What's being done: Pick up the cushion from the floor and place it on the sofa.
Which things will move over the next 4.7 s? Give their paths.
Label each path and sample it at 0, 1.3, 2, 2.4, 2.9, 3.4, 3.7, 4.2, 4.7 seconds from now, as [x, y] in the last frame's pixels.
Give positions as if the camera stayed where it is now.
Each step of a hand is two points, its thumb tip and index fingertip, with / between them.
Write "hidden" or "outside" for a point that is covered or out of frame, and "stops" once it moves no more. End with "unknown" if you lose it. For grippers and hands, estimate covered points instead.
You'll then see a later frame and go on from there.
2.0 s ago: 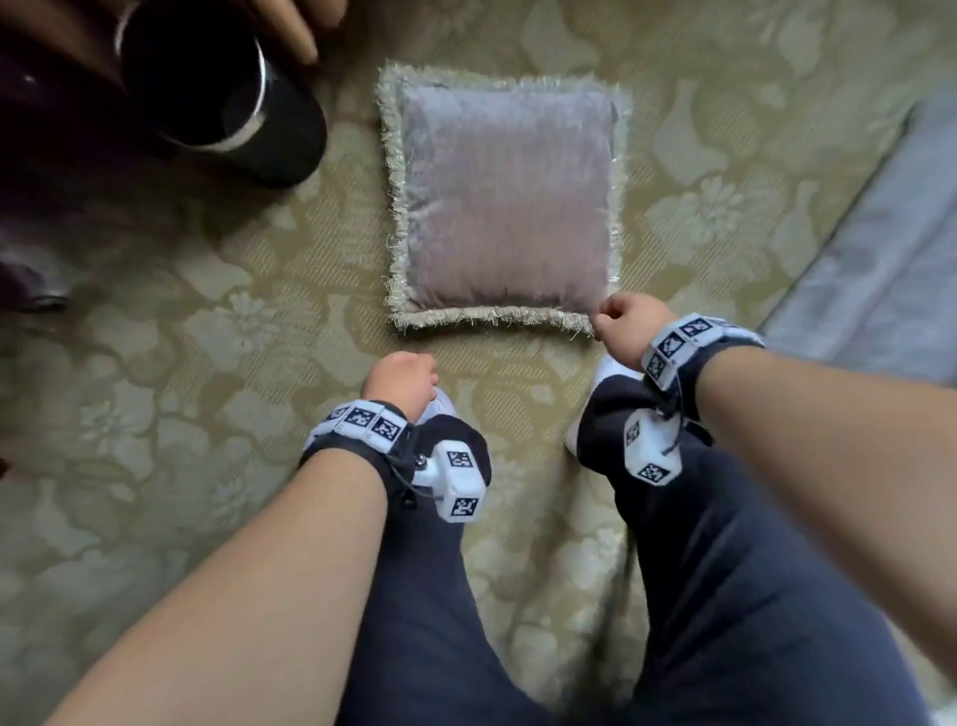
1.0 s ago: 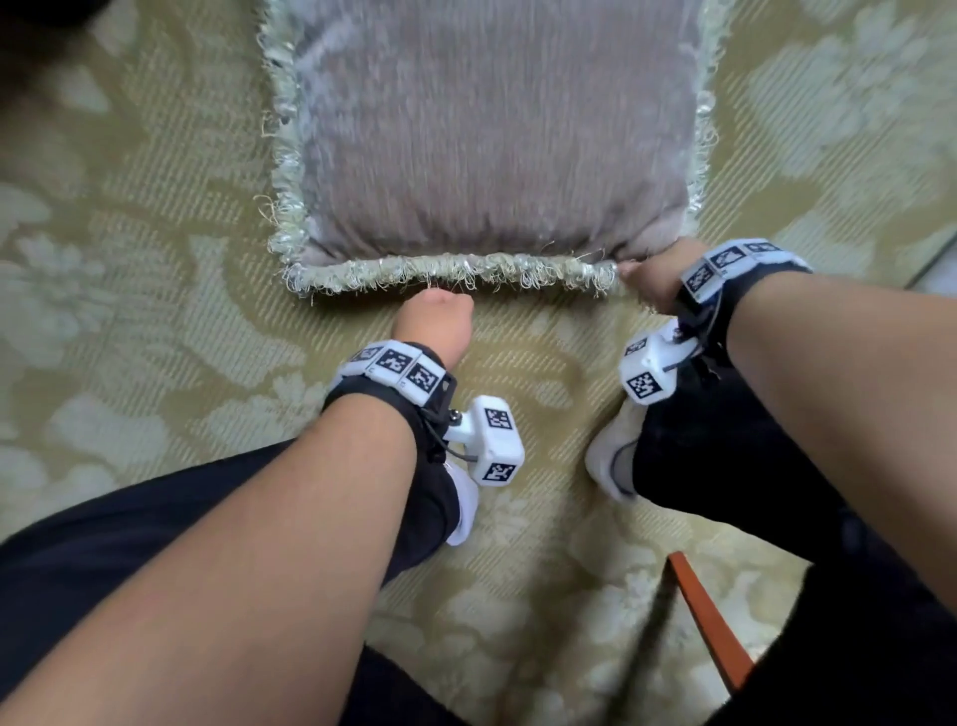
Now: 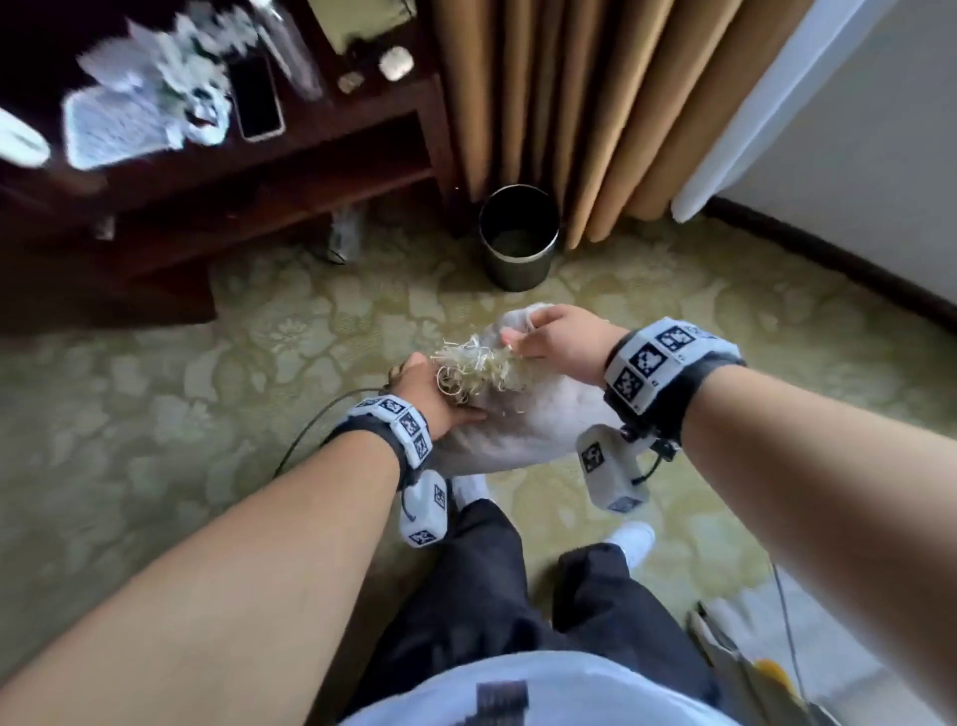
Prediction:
pinkish-grey fringed velvet cushion: [516, 397] outside outside outside outside outside outside outside outside
left hand: [505, 413]/[454, 380] outside outside outside outside outside outside outside unknown
right hand: [501, 338]/[527, 354] outside outside outside outside outside outside outside unknown

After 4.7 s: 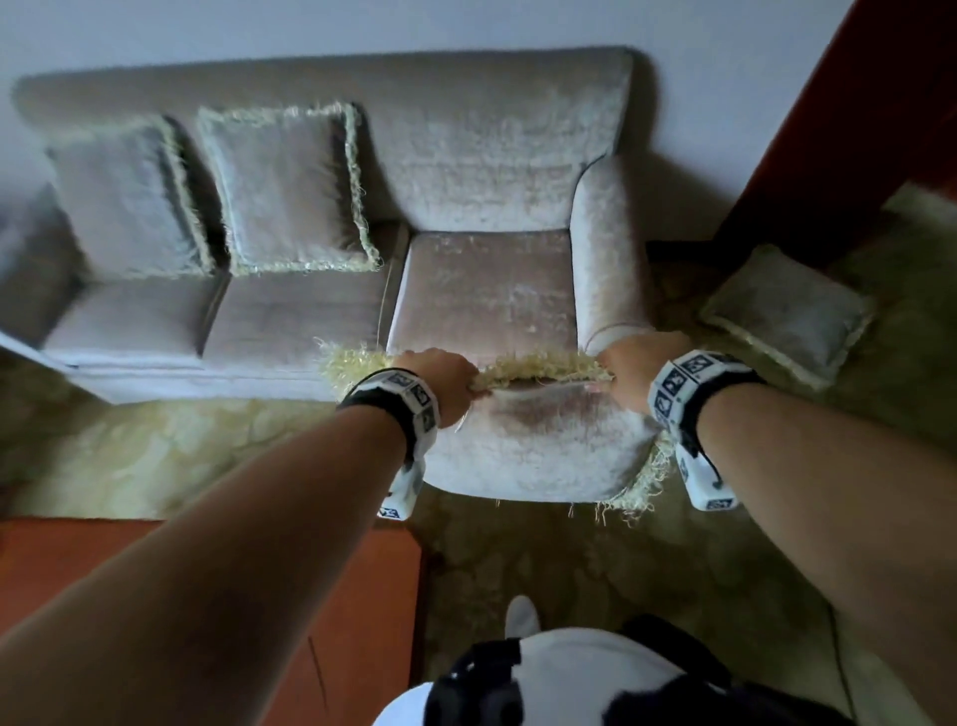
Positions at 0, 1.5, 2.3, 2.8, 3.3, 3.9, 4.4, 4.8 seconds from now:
pinkish-grey fringed velvet cushion: [535, 434] [465, 166] [481, 157] [481, 162] [481, 155] [478, 186] stops
left hand: [483, 390]/[457, 401] [434, 127]/[429, 131] [455, 169]/[448, 180] [457, 165]/[458, 176] [464, 126]/[462, 132] [465, 118]/[465, 107] [461, 126]/[461, 136] [504, 137]/[503, 150]
right hand: [606, 380]/[613, 378] [498, 132]/[505, 136] [501, 164]/[513, 161] [498, 163]/[499, 174] [504, 117]/[508, 117] [508, 117]/[508, 93] [499, 134]/[504, 138] [529, 150]/[532, 157]

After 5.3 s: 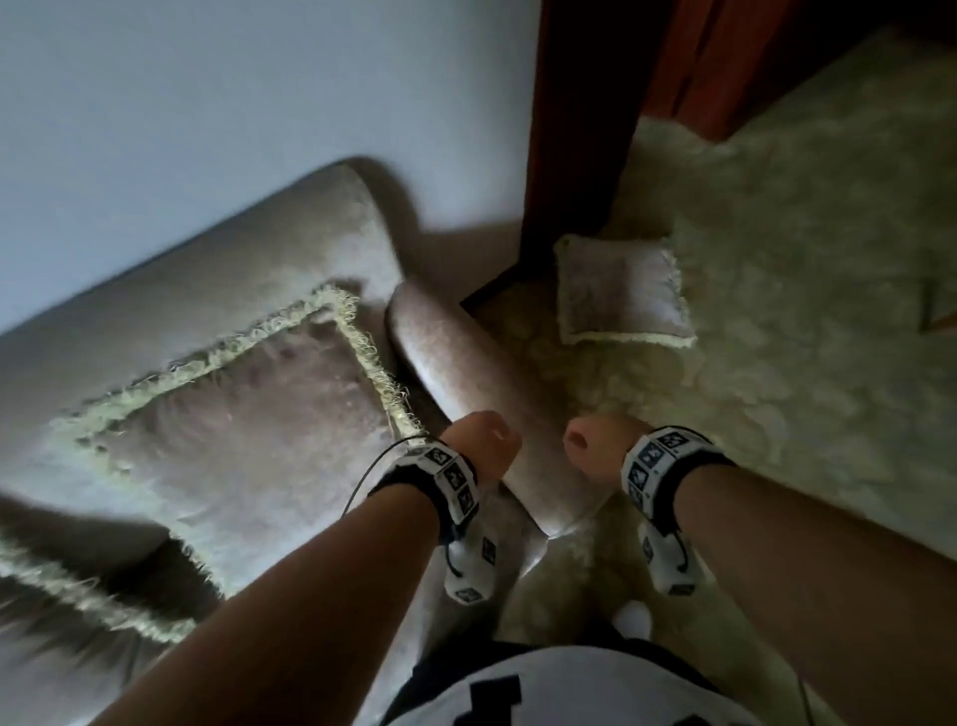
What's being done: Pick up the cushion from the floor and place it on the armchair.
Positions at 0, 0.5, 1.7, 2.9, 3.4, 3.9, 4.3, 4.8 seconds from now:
mottled grey fringed velvet cushion: [622, 290] [622, 290] [622, 290] [622, 290] [620, 280] [687, 201] [799, 160] [934, 99]
left hand: [517, 435]/[509, 443] [761, 422]/[747, 441] [761, 155]/[750, 171] [642, 298]/[641, 308] [647, 310]/[644, 316] [696, 219]/[671, 200] [798, 90]/[804, 93] outside
right hand: [572, 440]/[581, 460] [808, 423]/[825, 441] [829, 184]/[833, 196] [686, 311]/[692, 308] [679, 312]/[680, 319] [705, 178]/[717, 182] [823, 58]/[833, 62] outside/[955, 87]

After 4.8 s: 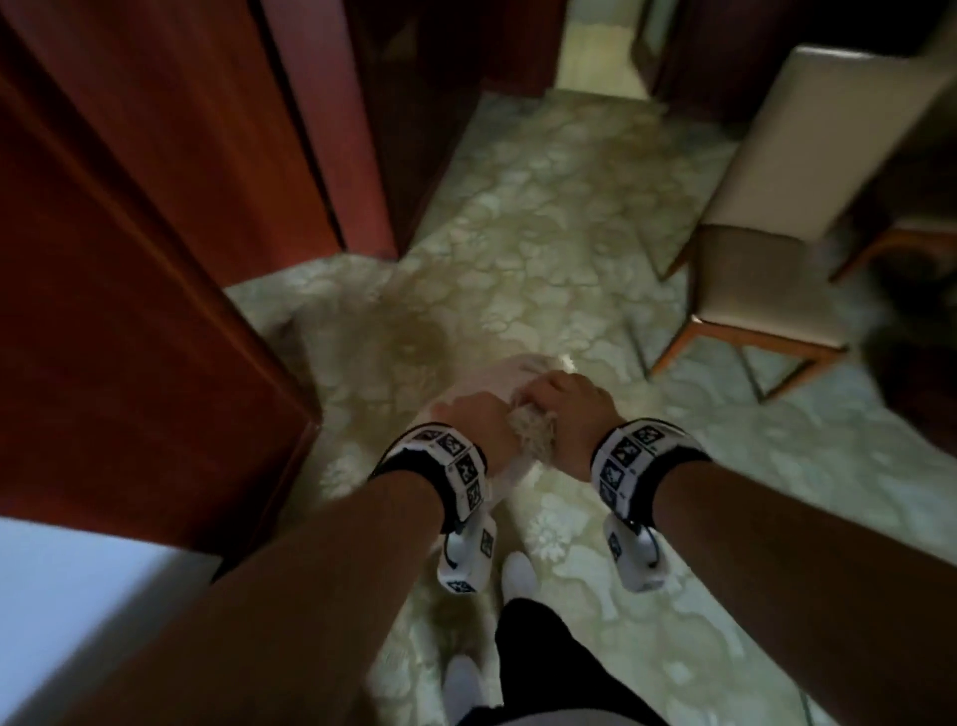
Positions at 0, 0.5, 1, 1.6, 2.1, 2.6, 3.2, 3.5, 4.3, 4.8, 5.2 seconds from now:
mottled grey fringed velvet cushion: [505, 412] outside outside outside hidden hidden hidden hidden hidden hidden hidden
left hand: [519, 425]/[517, 432] [763, 581]/[771, 532] outside outside unknown
right hand: [530, 439]/[516, 402] [869, 602]/[850, 588] outside outside unknown

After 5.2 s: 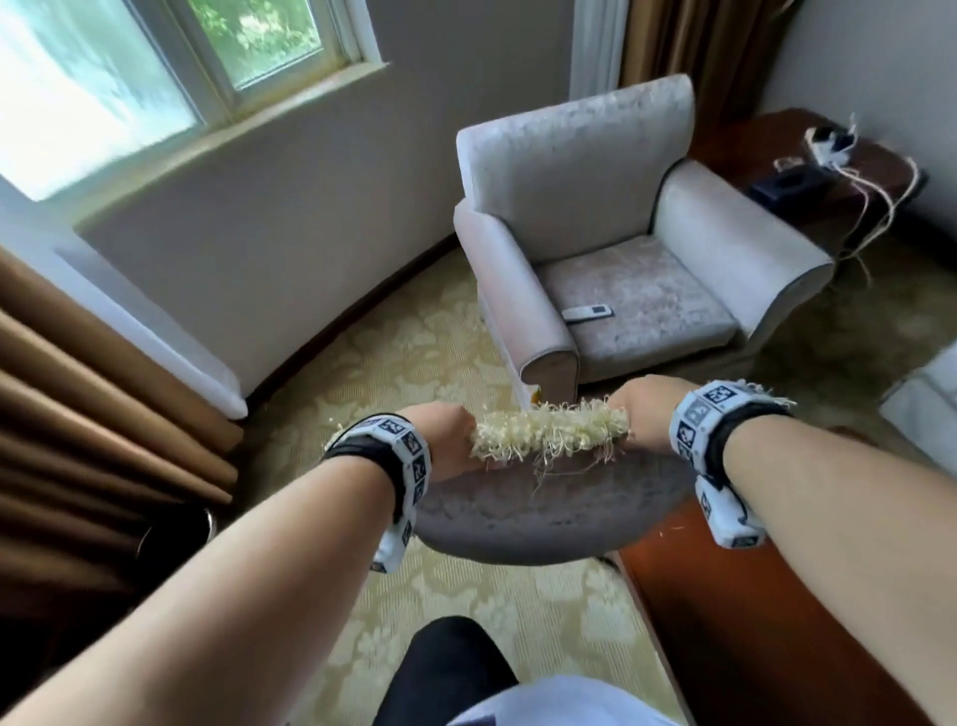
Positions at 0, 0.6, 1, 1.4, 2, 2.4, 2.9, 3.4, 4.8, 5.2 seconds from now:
mottled grey fringed velvet cushion: [546, 494] [578, 316] [633, 285] [701, 223] [653, 194] [638, 208] [619, 195] [610, 194] stops
left hand: [479, 457]/[450, 454] [529, 257]/[510, 254] [611, 200]/[581, 202] [673, 151]/[654, 158] [621, 143]/[620, 139] [610, 170]/[607, 167] [593, 151]/[580, 147] [611, 210]/[610, 216] [588, 158]/[576, 160] [579, 155]/[572, 160]
right hand: [613, 443]/[632, 445] [617, 247]/[624, 245] [702, 200]/[699, 206] [763, 143]/[768, 144] [703, 120]/[699, 128] [680, 143]/[672, 154] [650, 141]/[650, 135] [649, 209]/[659, 210] [642, 158]/[632, 152] [627, 144]/[619, 143]

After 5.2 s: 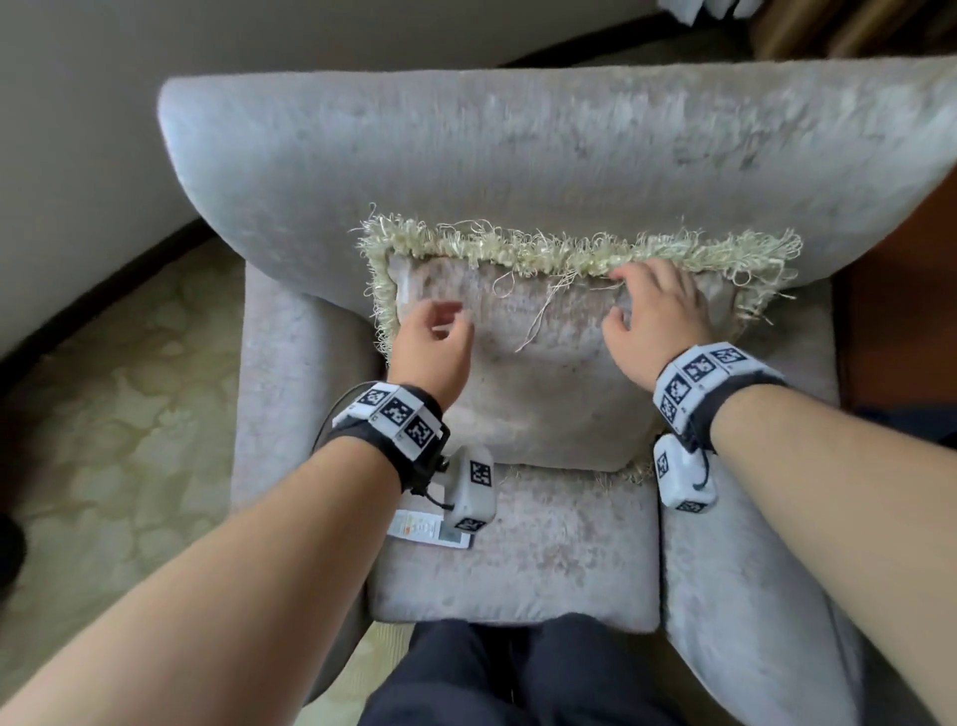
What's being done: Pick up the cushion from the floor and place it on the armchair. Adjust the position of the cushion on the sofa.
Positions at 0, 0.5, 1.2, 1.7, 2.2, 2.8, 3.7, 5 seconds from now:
mottled grey fringed velvet cushion: [556, 352] [524, 368] [519, 388] [520, 304] [538, 355] [525, 350] [539, 317] [539, 317]
left hand: [466, 314]/[458, 297] [393, 417]/[395, 425] [350, 442]/[318, 398] [351, 343]/[315, 254] [407, 332]/[409, 269] [413, 341]/[426, 312] [494, 505]/[494, 505] outside
right hand: [624, 311]/[619, 278] [470, 342]/[517, 292] [482, 424]/[524, 403] [632, 405]/[647, 357] [664, 367]/[658, 357] [606, 330]/[616, 329] [594, 525]/[597, 542] outside

